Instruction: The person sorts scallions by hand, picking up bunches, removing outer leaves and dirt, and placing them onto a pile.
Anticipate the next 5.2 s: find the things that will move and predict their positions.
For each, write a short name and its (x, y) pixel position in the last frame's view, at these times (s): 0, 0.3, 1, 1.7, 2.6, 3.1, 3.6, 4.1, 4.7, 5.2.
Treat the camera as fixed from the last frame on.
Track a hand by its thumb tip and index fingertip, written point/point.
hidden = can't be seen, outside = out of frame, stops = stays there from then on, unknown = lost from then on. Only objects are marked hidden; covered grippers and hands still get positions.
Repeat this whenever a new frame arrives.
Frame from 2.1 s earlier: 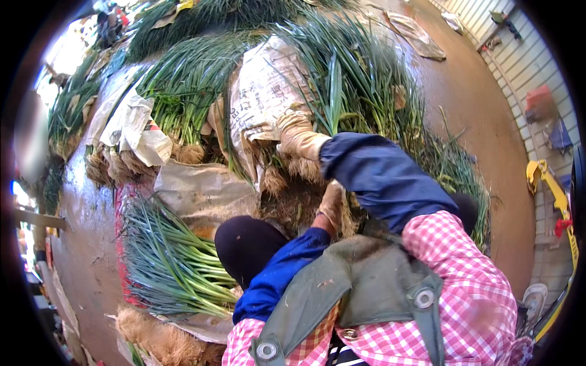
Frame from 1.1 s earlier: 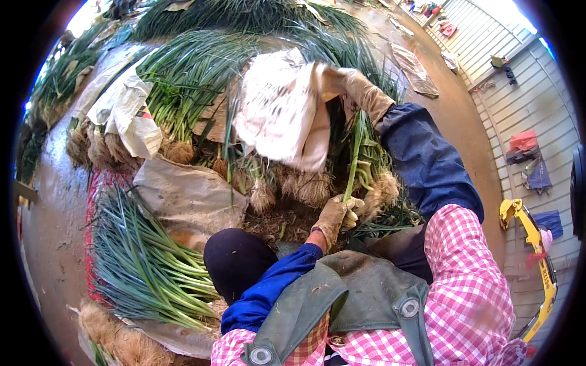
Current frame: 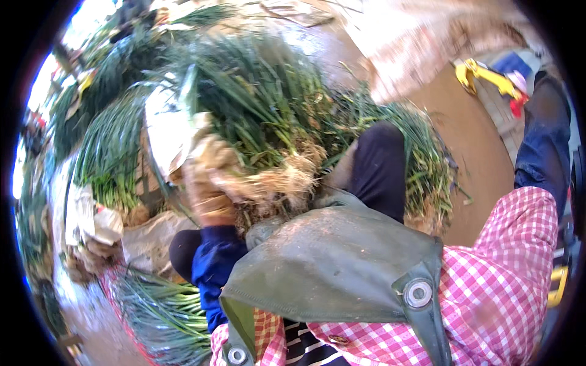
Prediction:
white woven sack: (426, 41) (492, 196) (467, 223) (467, 223) (467, 223) hidden hidden hidden hidden hidden
small bunch of scallions: (197, 133) (114, 194) (204, 187) (222, 181) (197, 180) (133, 132) (206, 162) (222, 158) (219, 161) (226, 160)
large bundle of unsorted scallions: (261, 114) (261, 114) (261, 114) (248, 115) (221, 95) stops
left hand: (201, 137)/(213, 126) (188, 141)/(198, 132) (230, 181)/(230, 183) (261, 175)/(264, 174) (218, 173)/(225, 173) (157, 125)/(164, 111) (236, 155)/(242, 149) (245, 163)/(253, 155) (234, 167)/(242, 159) (241, 161)/(250, 153)
right hand: (513, 36)/(508, 35) (537, 177)/(537, 179) (336, 106)/(333, 111) (295, 162)/(300, 166) (272, 94)/(272, 97) (242, 63)/(231, 62) (261, 120)/(258, 131) (253, 117)/(250, 126) (376, 80)/(384, 73) (257, 142)/(252, 146)

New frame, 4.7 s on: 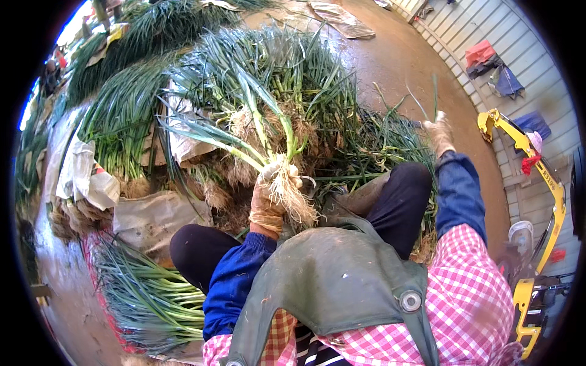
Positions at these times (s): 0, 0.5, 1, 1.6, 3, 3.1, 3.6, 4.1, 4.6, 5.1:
left hand: (276, 164)/(286, 158) (284, 160)/(295, 154) (294, 160)/(299, 156) (299, 162)/(301, 162) (288, 160)/(292, 154) (283, 160)/(287, 154) (264, 152)/(274, 149) (276, 155)/(284, 155) (281, 150)/(291, 155) (282, 158)/(294, 150)
right hand: (424, 119)/(432, 114) (300, 144)/(294, 146) (330, 120)/(316, 133) (273, 116)/(284, 102) (275, 110)/(278, 109) (276, 115)/(277, 117) (431, 106)/(430, 106) (282, 151)/(279, 158) (309, 175)/(308, 179) (320, 124)/(325, 118)

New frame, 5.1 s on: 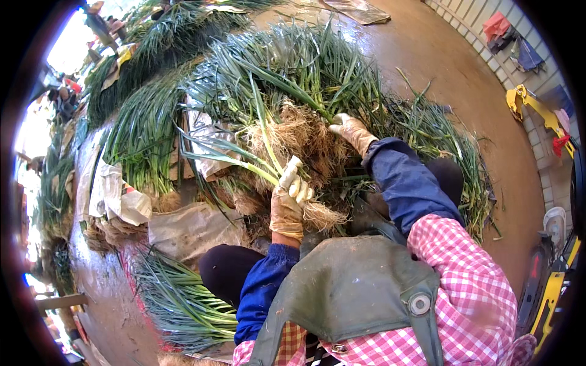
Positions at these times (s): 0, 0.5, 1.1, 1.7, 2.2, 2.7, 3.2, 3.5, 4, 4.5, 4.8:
small bunch of scallions: (269, 171) (273, 176) (269, 177) (262, 177) (264, 180) (263, 181) (259, 181) (245, 178) (235, 187) (233, 188) (255, 177)
left hand: (290, 171)/(301, 161) (290, 169)/(295, 161) (283, 172)/(287, 164) (272, 170)/(277, 161) (276, 172)/(282, 169) (277, 171)/(281, 168) (268, 173)/(272, 169) (259, 171)/(262, 169) (247, 172)/(251, 166) (247, 178)/(248, 172) (271, 166)/(273, 155)
right hand: (328, 126)/(333, 118) (286, 153)/(286, 153) (286, 142)/(291, 140) (345, 194)/(343, 182) (265, 150)/(266, 155) (255, 150)/(256, 150) (271, 153)/(271, 158) (371, 107)/(363, 103) (255, 117)/(267, 117) (292, 56)/(298, 46) (281, 161)/(269, 159)

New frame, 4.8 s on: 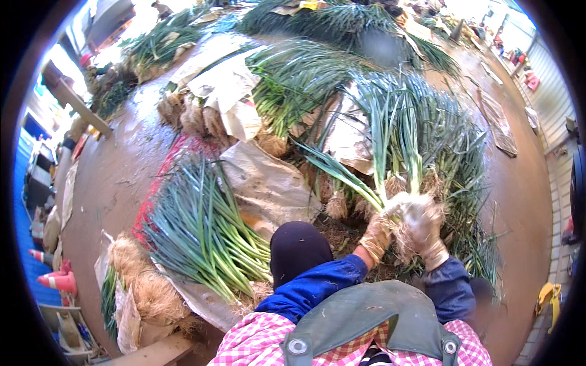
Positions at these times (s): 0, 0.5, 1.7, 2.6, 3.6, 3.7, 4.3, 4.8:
small bunch of scallions: (378, 199) (381, 202) (374, 197) (368, 199) (370, 200) (371, 199) (387, 205) (361, 186)
left hand: (398, 204)/(403, 198) (398, 212)/(404, 210) (390, 208)/(396, 204) (379, 204)/(383, 207) (381, 207)/(384, 205) (381, 206)/(384, 205) (395, 216)/(402, 216) (371, 194)/(374, 193)
right hand: (411, 209)/(410, 201) (407, 195)/(403, 198) (438, 184)/(441, 188) (389, 214)/(384, 216) (396, 176)/(390, 176) (399, 178)/(394, 179) (409, 208)/(403, 217) (511, 284)/(516, 279)

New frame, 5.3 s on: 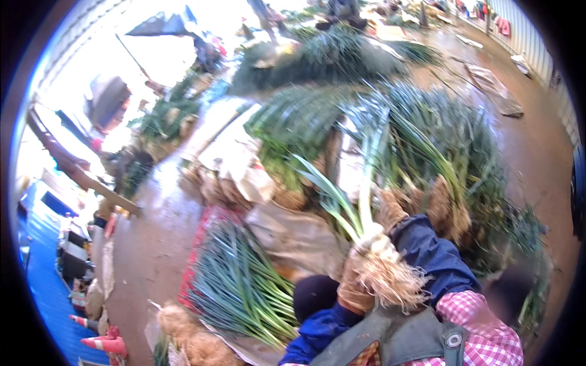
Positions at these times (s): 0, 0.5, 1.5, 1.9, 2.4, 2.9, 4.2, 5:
small bunch of scallions: (363, 224) (349, 219) (327, 168) (397, 245) (398, 245) (391, 243) (394, 244) (400, 241)
left hand: (368, 236)/(370, 238) (357, 242)/(365, 234) (386, 232)/(395, 223) (413, 253)/(417, 250) (408, 251)/(410, 242) (403, 247)/(409, 240) (411, 247)/(410, 241) (414, 244)/(412, 236)
right hand: (372, 183)/(366, 185) (521, 193)/(514, 197) (467, 169)/(461, 169) (421, 226)/(413, 232) (430, 207)/(425, 215) (437, 217)/(426, 218) (420, 231)/(415, 235) (426, 234)/(424, 241)

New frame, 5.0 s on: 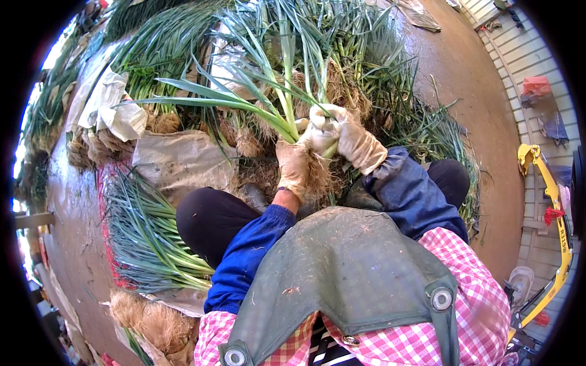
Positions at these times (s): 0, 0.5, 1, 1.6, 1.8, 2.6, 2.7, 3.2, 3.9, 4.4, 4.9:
small bunch of scallions: (289, 128) (284, 129) (287, 128) (290, 127) (291, 125) (285, 118) (296, 124) (304, 123) (310, 135) (314, 144) (313, 138)
left hand: (309, 130)/(304, 121) (304, 136)/(298, 119) (307, 135)/(307, 123) (306, 132)/(302, 123) (312, 132)/(307, 123) (282, 124)/(296, 116) (291, 119)/(306, 112) (297, 115)/(320, 109) (300, 119)/(322, 110) (321, 131)/(339, 112) (304, 115)/(323, 106)
right hand: (320, 112)/(319, 121) (479, 117)/(475, 122) (377, 106)/(367, 109) (322, 167)/(327, 167) (310, 136)/(312, 133) (291, 120)/(289, 127) (308, 129)/(308, 137) (330, 131)/(332, 133) (319, 148)/(307, 142) (322, 172)/(310, 168) (362, 136)/(360, 125)

